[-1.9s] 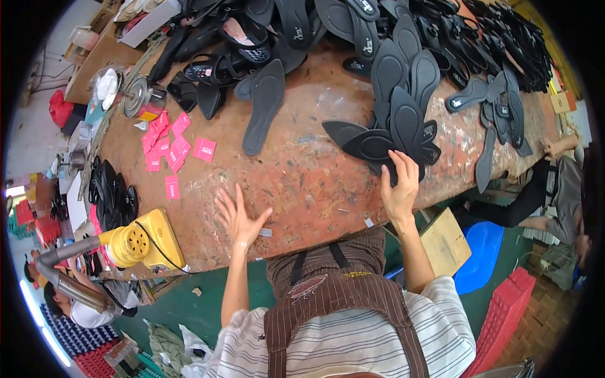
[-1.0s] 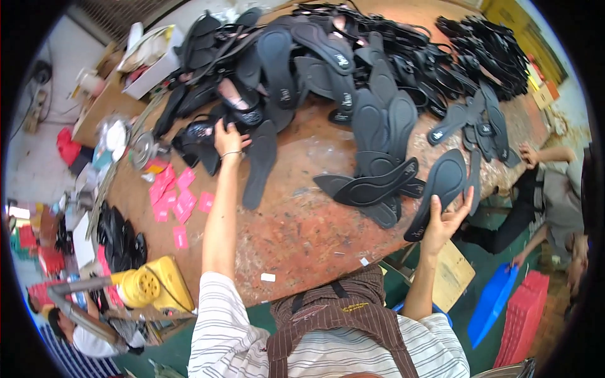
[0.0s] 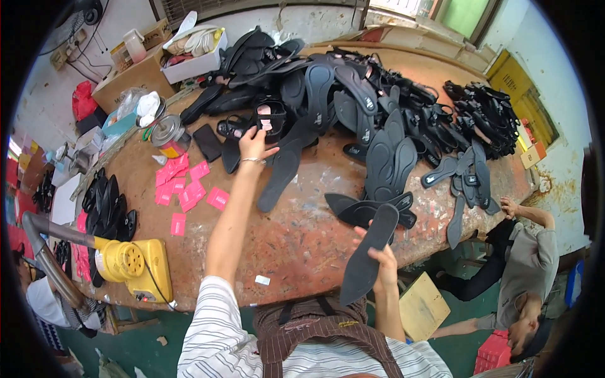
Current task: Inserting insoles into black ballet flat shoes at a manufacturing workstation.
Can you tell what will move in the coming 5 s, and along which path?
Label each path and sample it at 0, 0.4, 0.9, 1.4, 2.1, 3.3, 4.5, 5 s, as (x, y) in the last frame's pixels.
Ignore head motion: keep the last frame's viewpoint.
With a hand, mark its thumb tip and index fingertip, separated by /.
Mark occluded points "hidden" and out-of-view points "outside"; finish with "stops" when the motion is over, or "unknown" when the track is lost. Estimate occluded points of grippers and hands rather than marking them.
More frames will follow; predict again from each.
black bow slingback flat: (268, 118) (273, 285) (281, 282) (283, 284) (283, 254) (288, 251) (220, 256) (209, 260)
black pointed insole: (369, 255) (312, 268) (282, 278) (284, 280) (278, 255) (288, 258) (221, 264) (209, 268)
black pointed insole: (280, 177) (280, 177) (280, 177) (280, 177) (280, 177) (280, 177) (279, 181) (338, 203)
left hand: (263, 128)/(251, 124) (238, 278)/(242, 273) (248, 288)/(237, 277) (247, 281)/(239, 277) (262, 290)/(260, 295) (304, 306)/(301, 293) (236, 291)/(231, 290) (246, 137)/(242, 126)
right hand: (370, 249)/(372, 221) (312, 278)/(302, 262) (264, 288)/(257, 279) (266, 288)/(255, 279) (284, 247)/(286, 227) (281, 264)/(282, 243) (288, 191)/(274, 183) (346, 193)/(331, 188)

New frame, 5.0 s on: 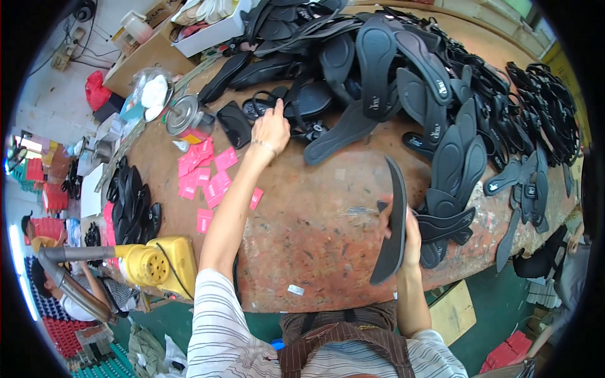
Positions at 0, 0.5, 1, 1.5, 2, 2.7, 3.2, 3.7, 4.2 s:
black bow slingback flat: (239, 261) (225, 267) stops
black bow slingback flat: (279, 108) (296, 243) (311, 279) (316, 278) (317, 271) (322, 247) (324, 248) (327, 247) (324, 258)
black bow slingback flat: hidden (298, 144) (301, 170) stops
black pointed insole: (240, 269) (226, 275) stops
black pointed insole: (393, 222) (406, 264) (323, 283) (318, 281) (314, 275) (318, 262) (319, 263) (323, 260) (324, 266)
left hand: (280, 121)/(275, 105) (263, 274)/(266, 259) (275, 288)/(266, 277) (281, 279)/(274, 272) (279, 279)/(280, 282) (338, 309)/(336, 289) (338, 306)/(337, 293) (337, 307)/(336, 293) (304, 288)/(299, 293)
right hand: (405, 210)/(386, 199) (426, 243)/(397, 227) (311, 291)/(301, 282) (304, 288)/(292, 278) (320, 277)/(312, 263) (329, 261)/(316, 243) (319, 261)/(321, 236) (320, 248)/(322, 236) (384, 252)/(383, 244)

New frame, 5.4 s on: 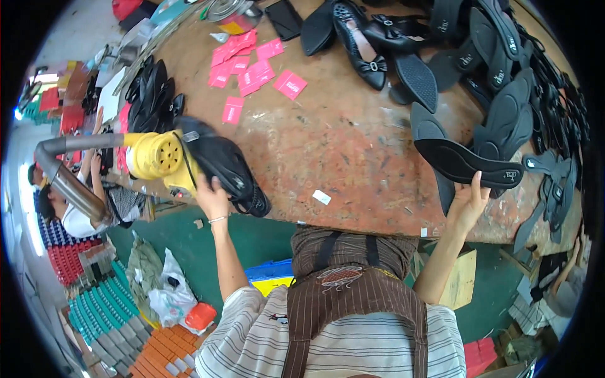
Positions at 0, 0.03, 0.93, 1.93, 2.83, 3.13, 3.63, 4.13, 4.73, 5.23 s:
black bow slingback flat: (216, 163) (226, 161) (231, 169) stops
black bow slingback flat: (397, 34) (397, 34) (398, 34) (338, 180) (345, 182) (349, 167) (368, 173) (368, 170) (366, 166) (366, 175)
black pointed insole: (221, 170) (229, 169) (233, 177) stops
black pointed insole: (468, 164) (466, 164) (447, 223) (353, 185) (352, 183) (353, 167) (367, 195) (367, 182) (365, 180) (364, 187)
black pointed insole: (427, 128) (427, 128) (427, 128) (427, 128) (427, 128) (427, 128) (427, 128) (427, 128) (427, 128) (431, 168)
left hand: (216, 176)/(211, 175) (218, 180)/(212, 178) (412, 55)/(417, 35) (288, 172)/(287, 156) (298, 158)/(298, 156) (300, 167)/(300, 170) (364, 240)/(361, 227) (363, 243)/(366, 226) (361, 238)/(367, 220) (339, 185)/(335, 179)
right hand: (478, 173)/(485, 161) (477, 173)/(483, 161) (470, 202)/(462, 167) (336, 191)/(332, 177) (326, 192)/(312, 174) (351, 180)/(348, 161) (375, 204)/(378, 201) (363, 188)/(364, 161) (365, 178)/(366, 161) (424, 190)/(443, 173)

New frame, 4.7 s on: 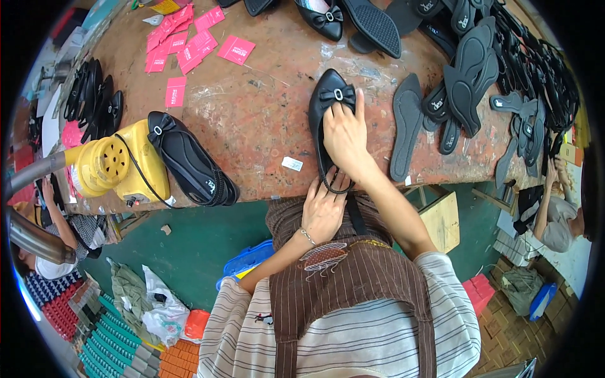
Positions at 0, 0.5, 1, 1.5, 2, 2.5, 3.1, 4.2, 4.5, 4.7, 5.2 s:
black bow slingback flat: (332, 123) (336, 131) (177, 156) (180, 150) stops
black bow slingback flat: (320, 17) (320, 17) (320, 17) outside (321, 141) (317, 145) (324, 146) (339, 109) stops
black pointed insole: (335, 137) (337, 144) (184, 164) (186, 160) stops
black pointed insole: (406, 125) (408, 111) (411, 140) (429, 144) (383, 148) (331, 145) (330, 145) (339, 123) stops
left hand: (343, 200)/(345, 180) (309, 147)/(302, 141) (174, 181)/(164, 178) (312, 38)/(322, 12) (314, 172)/(313, 153) (275, 154)/(263, 143) (267, 144)/(266, 143) (348, 190)/(345, 167) (349, 188)/(346, 175) (348, 186)/(346, 174) (350, 186)/(343, 167)
right hand: (334, 135)/(332, 117) (399, 138)/(415, 118) (427, 138)/(415, 111) (444, 132)/(428, 114) (369, 160)/(364, 135) (301, 160)/(291, 148) (327, 163)/(311, 148) (342, 122)/(342, 94) (337, 129)/(342, 100) (338, 121)/(341, 88) (346, 113)/(338, 104)

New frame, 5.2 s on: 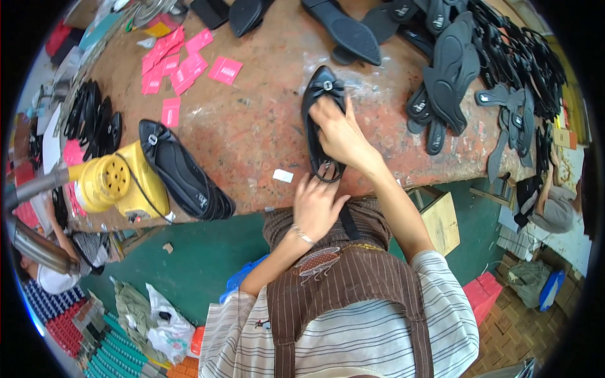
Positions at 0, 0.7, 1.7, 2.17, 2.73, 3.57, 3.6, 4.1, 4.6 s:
black bow slingback flat: (323, 118) (120, 154) (167, 163) stops
black bow slingback flat: (345, 31) (345, 31) (346, 60) (304, 184) (312, 186) (315, 170) (314, 164) (325, 128) (327, 129)
black pointed insole: (325, 132) (130, 160) (172, 173) stops
black pointed insole: (444, 100) (453, 119) (448, 163) (360, 186) (325, 183) (323, 166) (319, 161) (328, 159) (335, 147)
left hand: (340, 193)/(332, 176) (138, 180)/(135, 184) (303, 60)/(309, 50) (239, 184)/(238, 178) (273, 189)/(261, 177) (269, 179)/(267, 185) (273, 180)/(272, 186) (341, 212)/(335, 186) (337, 208)/(332, 190)
right hand: (331, 123)/(324, 116) (449, 124)/(456, 122) (471, 146)/(450, 120) (340, 201)/(328, 186) (298, 195)/(288, 184) (317, 181)/(307, 165) (320, 166)/(314, 147) (333, 183)/(327, 171) (322, 165)/(314, 137)

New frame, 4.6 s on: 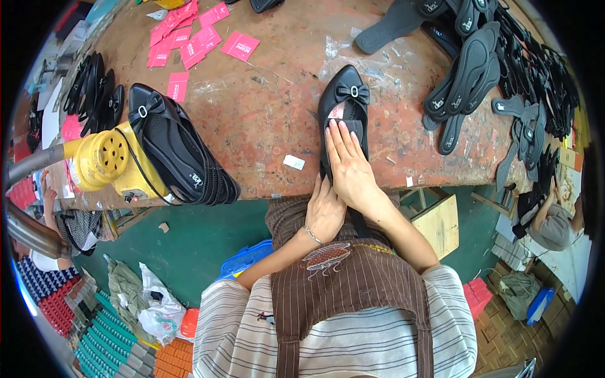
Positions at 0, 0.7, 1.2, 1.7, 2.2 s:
black bow slingback flat: (343, 117) (344, 116) (341, 113) (348, 117) (148, 151)
black pointed insole: (350, 137) (345, 130) (341, 132) (347, 130) (157, 160)
left hand: (345, 200)/(342, 181) (345, 196)/(346, 176) (343, 191)/(344, 161) (322, 134)/(314, 129) (154, 171)/(146, 174)
right hand: (335, 155)/(329, 125) (338, 131)/(340, 103) (341, 111)/(341, 105) (399, 43)/(382, 16) (381, 41)/(373, 21)

